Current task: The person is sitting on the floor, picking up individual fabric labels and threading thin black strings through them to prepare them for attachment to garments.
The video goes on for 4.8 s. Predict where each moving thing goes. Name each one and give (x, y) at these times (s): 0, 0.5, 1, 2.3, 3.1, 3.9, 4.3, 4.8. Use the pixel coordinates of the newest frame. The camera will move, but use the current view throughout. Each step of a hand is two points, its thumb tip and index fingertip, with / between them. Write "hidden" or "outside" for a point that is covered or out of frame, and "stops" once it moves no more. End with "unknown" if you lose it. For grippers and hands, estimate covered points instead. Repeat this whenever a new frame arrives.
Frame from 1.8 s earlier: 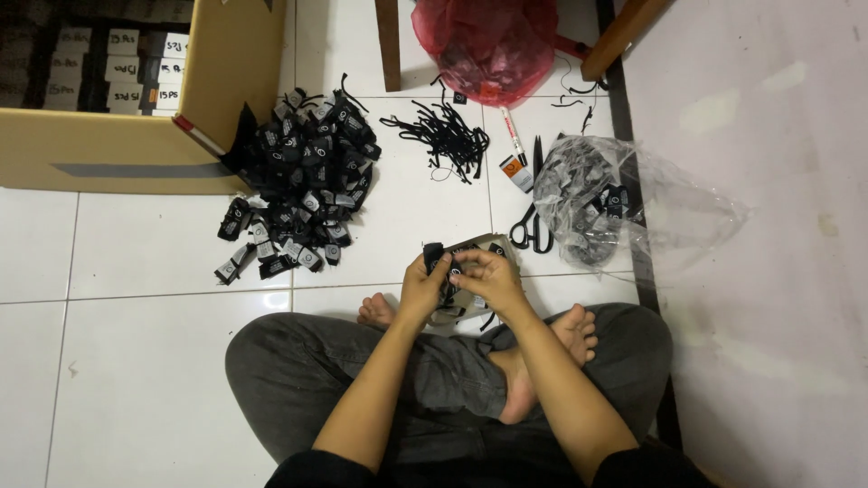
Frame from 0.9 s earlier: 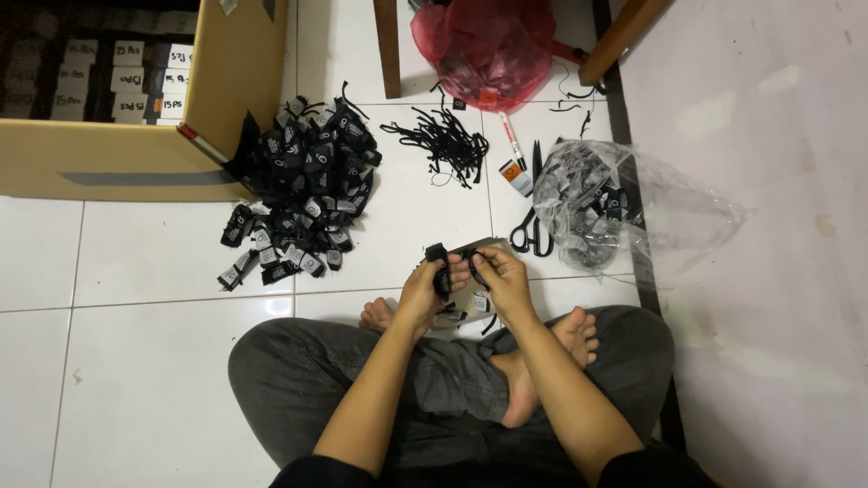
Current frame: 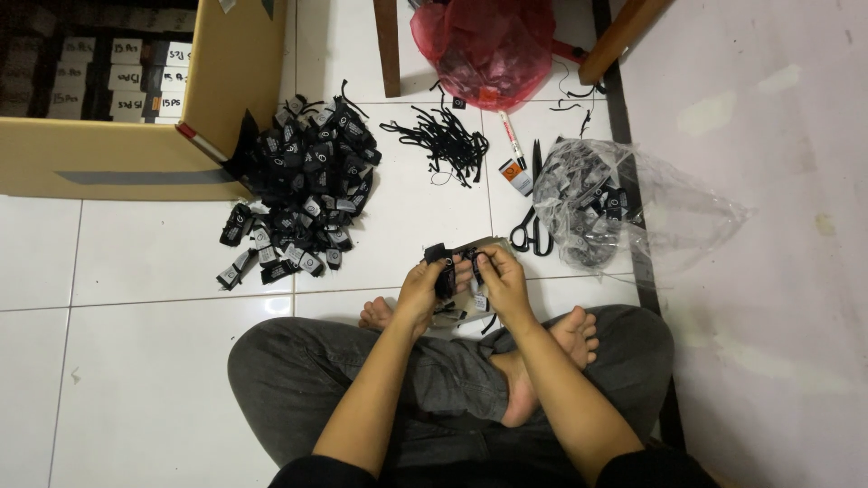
right hand: (480, 256)/(472, 257) (472, 257)/(469, 258) (476, 253)/(472, 251) (462, 263)/(464, 256) (467, 259)/(471, 253) (460, 264)/(461, 251) (455, 268)/(456, 253) (464, 265)/(467, 251)

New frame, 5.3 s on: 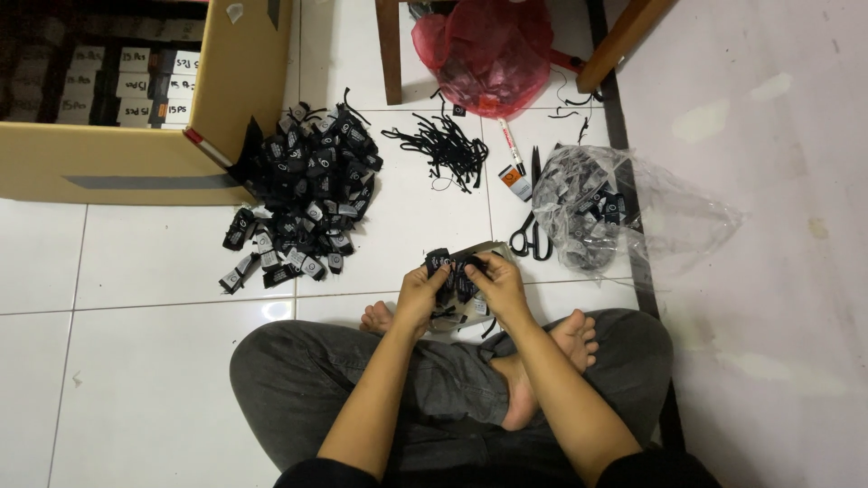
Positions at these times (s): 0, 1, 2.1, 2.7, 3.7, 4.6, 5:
stack of black fabric labels: (453, 275) (452, 272) (454, 273) (457, 272) (468, 268) (472, 290) (465, 279)
left hand: (445, 270)/(453, 273) (449, 274)/(452, 276) (446, 274)/(451, 277) (445, 270)/(450, 275) (459, 277)/(468, 282) (481, 297)/(485, 293) (473, 286)/(472, 287)
right hand: (464, 269)/(466, 261) (460, 271)/(463, 260) (461, 271)/(464, 259) (471, 265)/(473, 258) (462, 271)/(472, 266) (481, 261)/(465, 259) (493, 252)/(474, 241)

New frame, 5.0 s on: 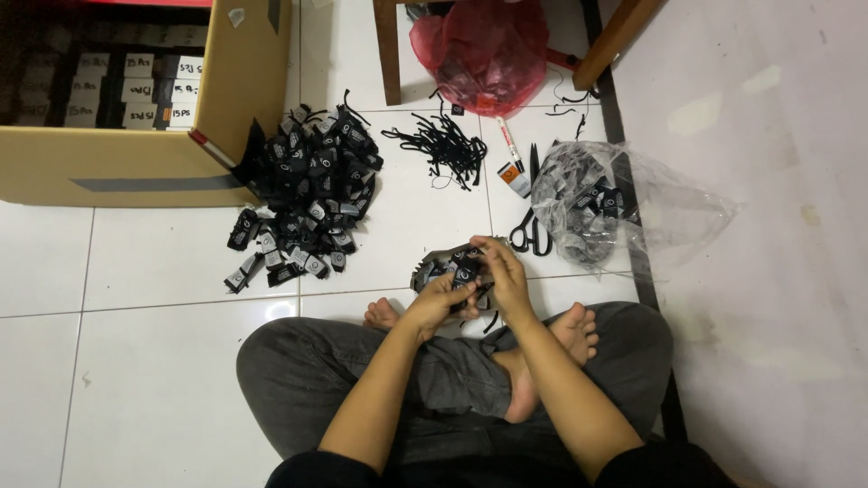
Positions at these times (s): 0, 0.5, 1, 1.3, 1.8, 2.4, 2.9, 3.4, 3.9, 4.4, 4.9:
stack of black fabric labels: (465, 277) (458, 274) (460, 261) stops
left hand: (473, 283)/(473, 285) (473, 282)/(470, 275) (454, 272)/(464, 271) (461, 281)/(462, 275) (458, 274)/(458, 271) (454, 277)/(451, 275) (455, 269)/(453, 272) (455, 271)/(454, 271) (458, 270)/(457, 270) (451, 270)/(459, 271) (445, 267)/(460, 272)
right hand: (492, 248)/(473, 239) (465, 267)/(466, 260) (469, 264)/(476, 251) (472, 261)/(472, 261) (466, 267)/(470, 263) (465, 266)/(468, 260) stops

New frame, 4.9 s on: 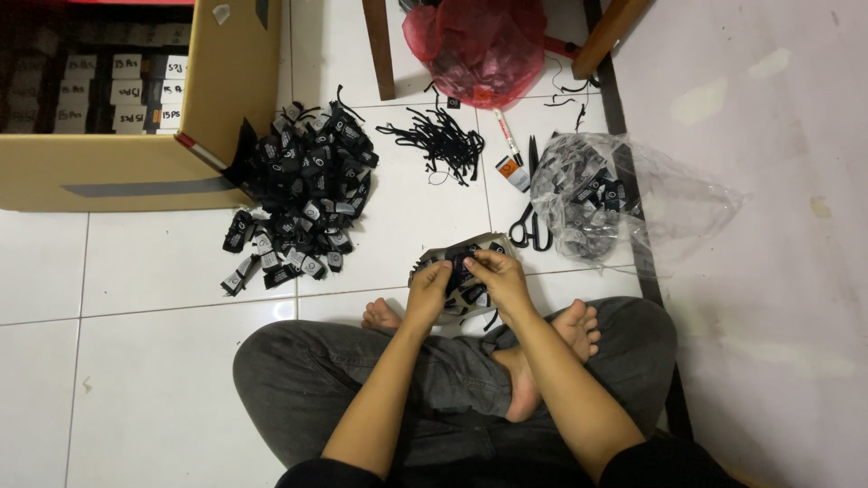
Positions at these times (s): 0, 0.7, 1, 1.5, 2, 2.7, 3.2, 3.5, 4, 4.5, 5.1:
stack of black fabric labels: (458, 263) (455, 262) (459, 263) (455, 264) (456, 266) (459, 264) (463, 263) (465, 263) (462, 266) (458, 262) (439, 286)
left hand: (444, 266)/(459, 271) (457, 274)/(453, 267) (451, 270)/(454, 268) (454, 271)/(449, 265) (452, 273)/(448, 266) (451, 271)/(453, 267) (459, 277)/(461, 274) (462, 275)/(464, 282) (468, 278)/(465, 289) (457, 269)/(470, 281) (406, 249)/(430, 258)
right hand: (463, 261)/(468, 255) (463, 264)/(468, 258) (465, 263)/(470, 257) (465, 261)/(468, 258) (470, 260)/(468, 261) (471, 261)/(472, 260) (467, 258)/(469, 258) (468, 259)/(470, 259) (466, 262)/(467, 261) (462, 262)/(453, 278) (450, 283)/(444, 291)

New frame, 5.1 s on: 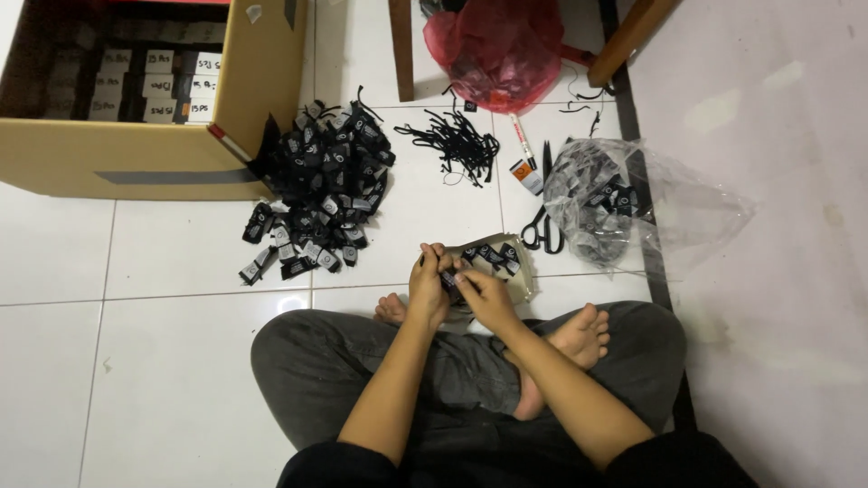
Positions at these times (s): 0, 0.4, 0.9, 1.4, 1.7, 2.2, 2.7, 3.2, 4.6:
left hand: (418, 242)/(441, 253) (406, 249)/(435, 245) (386, 246)/(422, 235) (420, 241)/(433, 235) (415, 240)/(428, 237) (421, 239)/(430, 241) (431, 236)/(434, 237) (411, 239)/(443, 244) (414, 249)/(464, 246)
right hand: (459, 278)/(453, 285) (452, 284)/(453, 278) (462, 287)/(468, 270) (459, 284)/(466, 276) (462, 284)/(463, 280) (463, 284)/(459, 279) (459, 286)/(460, 285) (453, 285)/(460, 286) (475, 267)/(465, 259)

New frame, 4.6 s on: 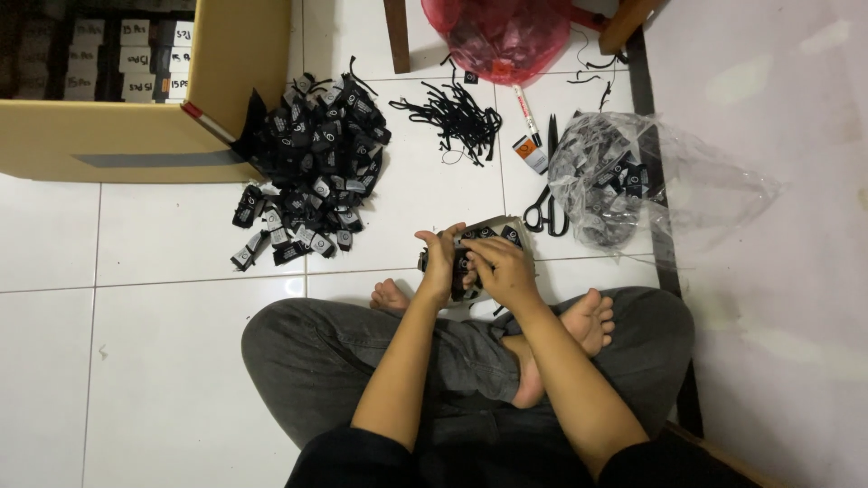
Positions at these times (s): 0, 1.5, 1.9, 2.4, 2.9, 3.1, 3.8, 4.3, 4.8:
stack of black fabric labels: (458, 267) (444, 273) (446, 269) (464, 232) (435, 222) (408, 216) (430, 208) (470, 236) (476, 247)
thin black string: hidden hidden hidden hidden hidden hidden (490, 163) (478, 249) (472, 251)
left hand: (409, 231)/(463, 226) (406, 227)/(432, 216) (391, 226)/(436, 216) (466, 234)/(481, 236) (436, 227)/(451, 232) (410, 221)/(424, 224) (430, 212)/(444, 215) (467, 241)/(468, 239) (485, 261)/(480, 261)
right hand: (473, 251)/(463, 242) (451, 274)/(447, 273) (452, 269)/(451, 262) (473, 244)/(473, 250) (452, 255)/(458, 223) (490, 168)/(490, 164) (497, 171)/(490, 169) (487, 252)/(480, 249) (482, 253)/(478, 258)

